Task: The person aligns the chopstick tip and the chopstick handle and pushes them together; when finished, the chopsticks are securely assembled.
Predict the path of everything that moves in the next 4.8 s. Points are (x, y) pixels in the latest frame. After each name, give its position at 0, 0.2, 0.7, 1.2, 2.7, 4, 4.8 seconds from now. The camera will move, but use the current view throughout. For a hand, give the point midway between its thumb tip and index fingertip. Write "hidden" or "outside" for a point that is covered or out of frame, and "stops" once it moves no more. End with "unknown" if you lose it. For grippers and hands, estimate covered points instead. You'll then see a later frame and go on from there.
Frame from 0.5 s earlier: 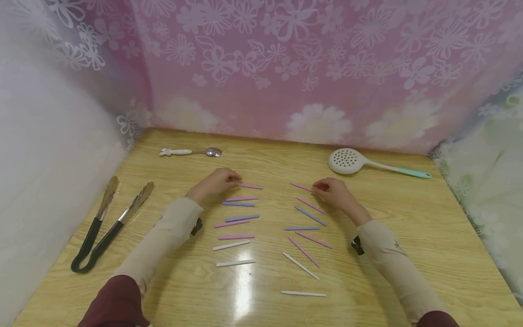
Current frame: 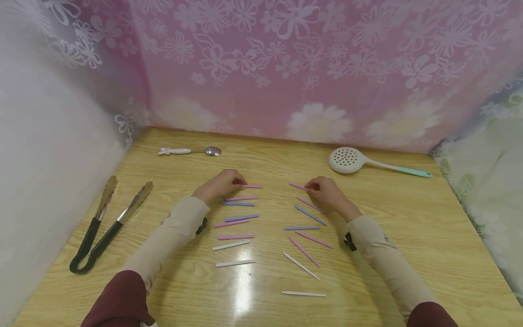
pink chopstick handle: (248, 186) (251, 185) (259, 184) stops
pink chopstick tip: (304, 188) (302, 186) (293, 188) (291, 188) stops
left hand: (251, 186) (253, 186) (259, 186) (263, 187) (266, 188) (257, 185) (248, 186)
right hand: (311, 190) (309, 188) (300, 191) (299, 192) (295, 192) (297, 190) (307, 193)

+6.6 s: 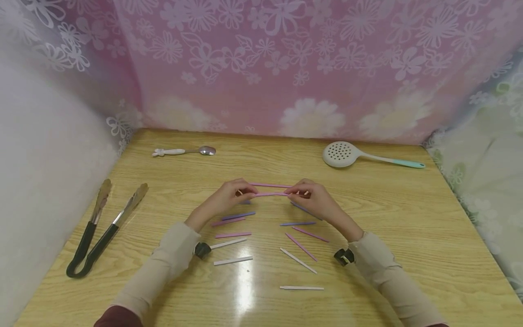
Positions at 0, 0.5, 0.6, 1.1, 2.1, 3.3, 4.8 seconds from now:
blue chopstick handle: (247, 203) (247, 203) (247, 203) (247, 203) (247, 203) (247, 203) (236, 199)
left hand: (262, 195) (265, 198) (265, 199) (264, 197) (251, 190) (248, 187) (243, 202)
right hand: (292, 195) (290, 199) (290, 199) (287, 198) (291, 192) (294, 190) (307, 208)

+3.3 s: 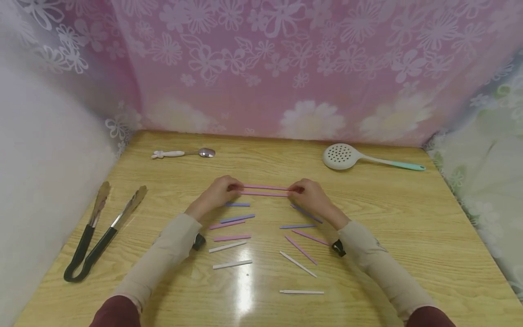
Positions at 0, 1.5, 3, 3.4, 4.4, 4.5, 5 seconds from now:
blue chopstick handle: (237, 204) (236, 204) (254, 209) stops
blue chopstick tip: (307, 214) (304, 212) (284, 210) stops
left hand: (248, 190) (242, 204) (262, 209) (264, 211) (262, 211) (263, 211) (255, 208)
right hand: (293, 193) (307, 211) (287, 212) (287, 212) (285, 212) (289, 212) (294, 211)

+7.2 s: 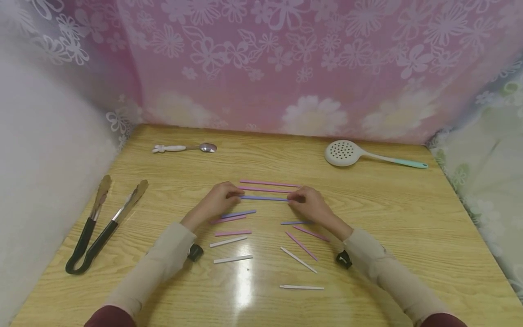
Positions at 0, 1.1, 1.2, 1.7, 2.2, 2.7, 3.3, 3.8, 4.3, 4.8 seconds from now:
blue chopstick handle: (239, 213) (240, 212) (240, 212) (250, 210) (255, 209) (255, 214) (256, 213) (256, 213) (255, 207) (252, 207)
blue chopstick tip: (297, 223) (298, 222) (297, 223) (294, 213) (286, 211) (286, 212) (289, 213) (288, 213) (287, 212) (285, 210)
left hand: (248, 197) (242, 211) (242, 212) (251, 211) (255, 210) (258, 214) (262, 214) (261, 214) (258, 207) (250, 208)
right hand: (294, 201) (306, 222) (306, 222) (301, 216) (294, 213) (292, 214) (292, 215) (291, 215) (296, 215) (292, 211)

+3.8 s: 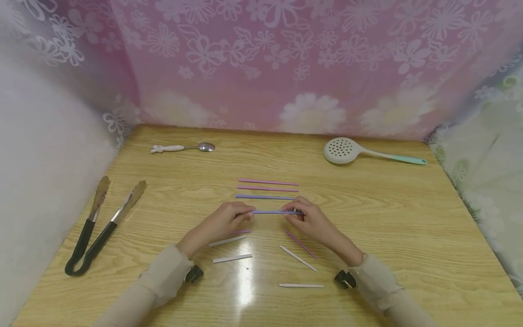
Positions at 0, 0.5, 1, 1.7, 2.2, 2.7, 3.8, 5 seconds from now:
pink chopstick handle: (234, 218) (234, 218) (234, 218) (234, 218) (234, 218) (234, 218) (229, 218) (253, 223)
pink chopstick tip: (306, 232) (306, 232) (306, 232) (306, 232) (306, 232) (306, 232) (305, 231) (285, 225)
left hand: (260, 214) (257, 206) (249, 207) (249, 205) (249, 205) (241, 203) (239, 218) (261, 224)
right hand: (289, 214) (294, 213) (290, 210) (289, 206) (290, 207) (297, 206) (308, 229) (288, 227)

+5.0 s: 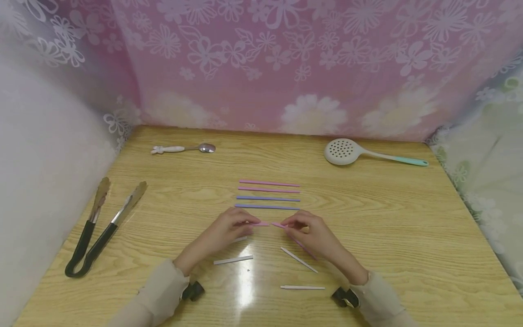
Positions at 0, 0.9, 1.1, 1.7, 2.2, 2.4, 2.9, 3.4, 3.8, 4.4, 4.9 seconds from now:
pink chopstick handle: (254, 224) (256, 228) (257, 230) (259, 234) (257, 225) (257, 221) (253, 218) stops
pink chopstick tip: (287, 227) (287, 228) (288, 231) (290, 235) (290, 228) (290, 225) (285, 220) stops
left hand: (262, 226) (265, 228) (266, 230) (269, 234) (264, 225) (258, 221) (251, 217) (250, 215) (251, 215) (248, 212) (243, 222)
right hand: (289, 229) (288, 229) (287, 232) (289, 236) (292, 230) (294, 228) (289, 221) (288, 219) (290, 217) (291, 217) (299, 231)

